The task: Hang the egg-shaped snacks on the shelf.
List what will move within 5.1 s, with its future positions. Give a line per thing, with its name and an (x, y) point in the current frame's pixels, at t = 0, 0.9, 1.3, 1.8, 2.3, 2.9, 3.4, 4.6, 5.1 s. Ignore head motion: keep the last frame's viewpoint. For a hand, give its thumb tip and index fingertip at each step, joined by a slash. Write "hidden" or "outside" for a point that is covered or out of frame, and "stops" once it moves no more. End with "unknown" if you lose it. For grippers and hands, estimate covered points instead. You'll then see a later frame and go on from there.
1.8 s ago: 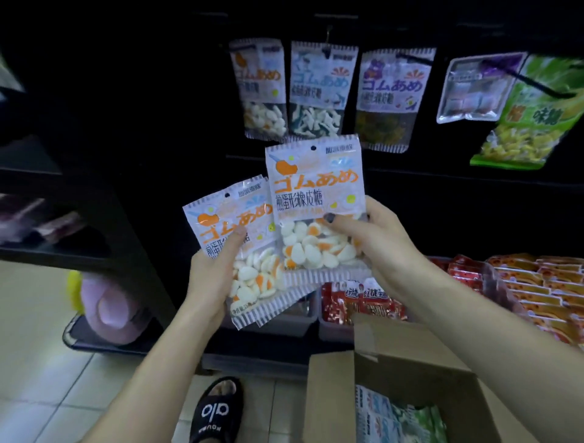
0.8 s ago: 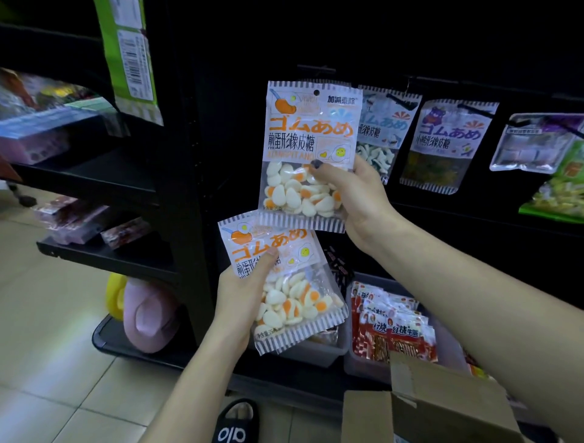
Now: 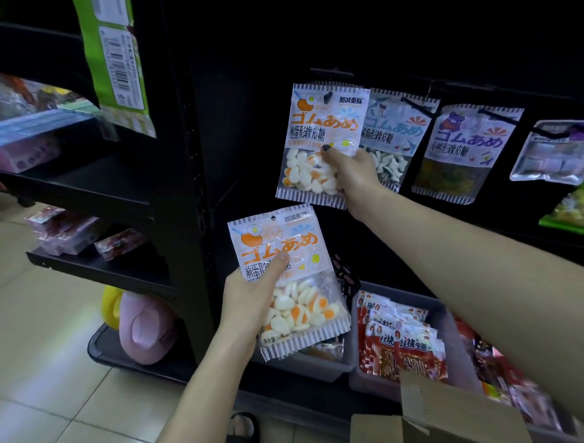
egg-shaped gummy bag: (322, 146) (339, 132) (339, 132) (339, 132) hidden hidden hidden hidden hidden
egg-shaped gummy bag: (288, 279) (302, 269) (317, 281) (335, 204) (319, 161) (311, 166) (318, 158) (345, 79) (345, 79)
egg-shaped gummy bag: hidden hidden hidden (284, 291) (287, 286) (286, 288) (285, 288) (295, 293) (308, 181)
left hand: (285, 254)/(286, 254) (300, 247)/(299, 246) (298, 247)/(304, 252) (267, 243)/(279, 252) (269, 246)/(281, 257) (267, 244)/(280, 258) (265, 245)/(277, 257) (284, 252)/(292, 257) (317, 114)/(312, 150)
right hand: (321, 150)/(323, 154) (326, 189)/(321, 223) (316, 269)/(313, 257) (345, 199)/(345, 189) (329, 158)/(328, 152) (323, 168)/(322, 159) (325, 159)/(324, 156) (304, 259)/(294, 258) (333, 149)/(327, 146)

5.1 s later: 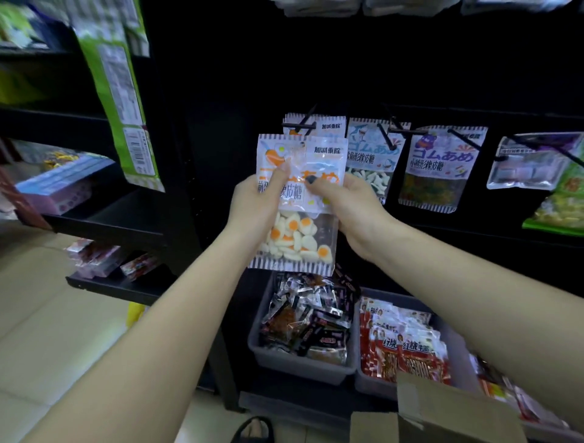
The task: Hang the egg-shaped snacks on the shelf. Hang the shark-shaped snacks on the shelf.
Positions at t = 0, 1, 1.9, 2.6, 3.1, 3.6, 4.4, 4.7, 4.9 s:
egg-shaped gummy bag: (297, 204) (302, 182) (313, 176) stops
left hand: (290, 158)/(293, 182) (290, 152)/(279, 182) (321, 237)/(302, 238) (397, 434)/(419, 401) (389, 426)/(412, 406) (389, 429)/(414, 404) (482, 402)/(460, 394) outside/(471, 422) outside/(459, 411)
right hand: (308, 182)/(305, 178) (308, 167)/(308, 172) (370, 243)/(377, 258) outside outside outside outside outside/(511, 438) (509, 425)/(505, 418)

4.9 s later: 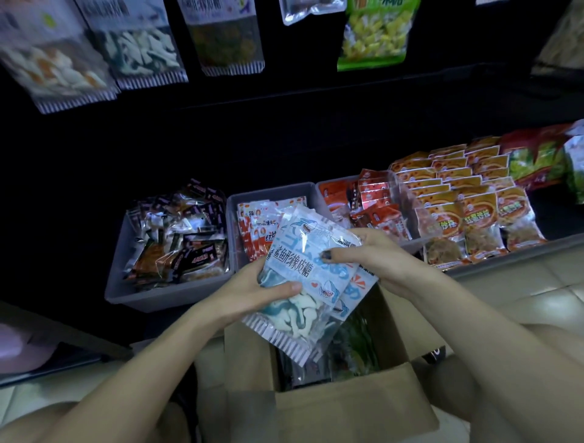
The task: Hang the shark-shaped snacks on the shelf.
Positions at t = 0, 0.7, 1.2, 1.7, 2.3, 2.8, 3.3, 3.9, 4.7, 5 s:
blue shark gummy bag: (301, 283) (285, 228) (255, 216) (154, 150) outside outside (34, 13) (81, 3) stops
blue shark gummy bag: hidden hidden (210, 212) (123, 195) (87, 190) (74, 194) (77, 193) (90, 180) (132, 186) (142, 171)
left hand: (299, 288)/(293, 264) (288, 229)/(272, 221) (234, 198)/(220, 202) (108, 164)/(120, 180) (65, 168)/(83, 182) (66, 178)/(62, 190) (64, 178)/(68, 187) (84, 171)/(89, 176) (72, 164)/(111, 177) (82, 174)/(109, 182)
right hand: (324, 256)/(323, 252) (287, 243)/(301, 222) (263, 233)/(262, 210) (195, 161)/(197, 139) (101, 84)/(98, 58) (97, 74)/(98, 49) (108, 44)/(128, 58) (127, 30)/(155, 51) (149, 183)/(155, 173) (157, 165)/(151, 149)

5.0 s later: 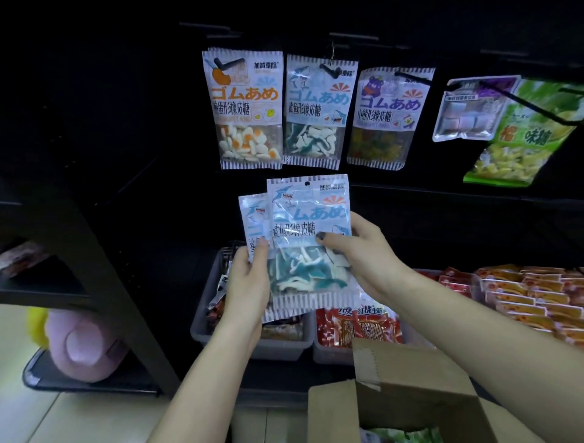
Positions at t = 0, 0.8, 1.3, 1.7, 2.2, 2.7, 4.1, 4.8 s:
blue shark gummy bag: (311, 243) (328, 161) (326, 145) (323, 121) (320, 115) (333, 99) (333, 99) hidden
blue shark gummy bag: (256, 237) (272, 257) (277, 255) (273, 249) (267, 241) (293, 230) (331, 148) (321, 113)
left hand: (263, 233)/(271, 241) (246, 240)/(257, 246) (250, 236)/(260, 240) (247, 234)/(256, 242) (242, 229)/(252, 235) (260, 215)/(270, 223) (299, 120)/(287, 130) (296, 118)/(280, 124)
right hand: (320, 239)/(317, 223) (336, 170)/(338, 154) (332, 156)/(334, 140) (325, 128)/(328, 129) (320, 127)/(333, 141) (321, 182)/(311, 206) (354, 109)/(352, 147) (339, 104)/(354, 125)

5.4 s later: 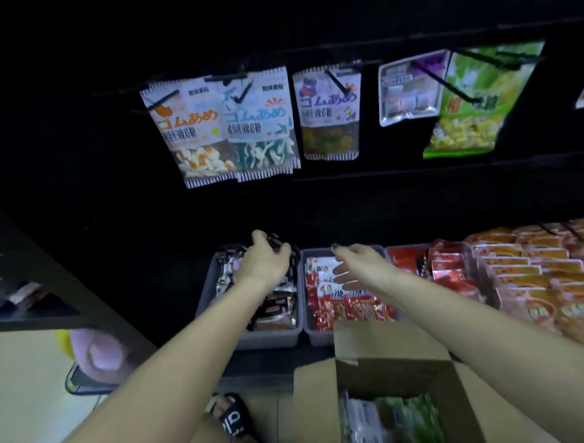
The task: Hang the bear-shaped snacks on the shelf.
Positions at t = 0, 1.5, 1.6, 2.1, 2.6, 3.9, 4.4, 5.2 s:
purple bear gummy bag: (365, 420) (369, 442) (377, 442) (393, 389) (360, 360) (365, 335) outside (421, 369)
clear milk tablet pack: hidden hidden hidden hidden hidden (395, 405) (419, 366) (386, 262)
left hand: (285, 241)/(264, 236) (336, 363)/(362, 349) (336, 362)/(361, 348) (404, 368)/(388, 365) (348, 326)/(336, 338) (343, 320)/(351, 324) (423, 367)/(407, 352) (374, 256)/(379, 259)
right hand: (333, 247)/(335, 260) outside/(363, 420) outside/(376, 429) (406, 379)/(392, 363) (366, 428)/(372, 432) (418, 404)/(401, 389) (457, 344)/(424, 332) (415, 328)/(392, 301)

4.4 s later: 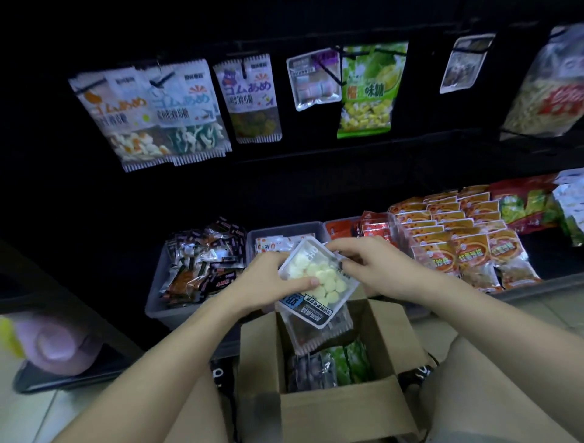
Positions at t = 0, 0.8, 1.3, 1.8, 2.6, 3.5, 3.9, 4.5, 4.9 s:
purple bear gummy bag: (316, 329) (300, 273) (283, 193) (267, 196) (256, 144) (252, 135) (251, 135) (252, 131) (251, 126)
clear milk tablet pack: (315, 281) (281, 203) (263, 204) (241, 203) (210, 134) (210, 135) (210, 133) (212, 134) (225, 157)
left hand: (317, 281)/(310, 276) (271, 199)/(276, 202) (263, 197)/(267, 206) (260, 184)/(257, 170) (234, 138)/(237, 129) (229, 121)/(231, 122) (229, 123)/(234, 123) (231, 118)/(233, 120) (224, 128)/(223, 133)
right hand: (339, 261)/(317, 256) (309, 253)/(297, 239) (299, 223)/(281, 175) (274, 211)/(259, 181) (245, 134)/(279, 91) (250, 121)/(272, 86) (249, 119)/(274, 88) (249, 117)/(274, 83) (252, 115)/(275, 79)

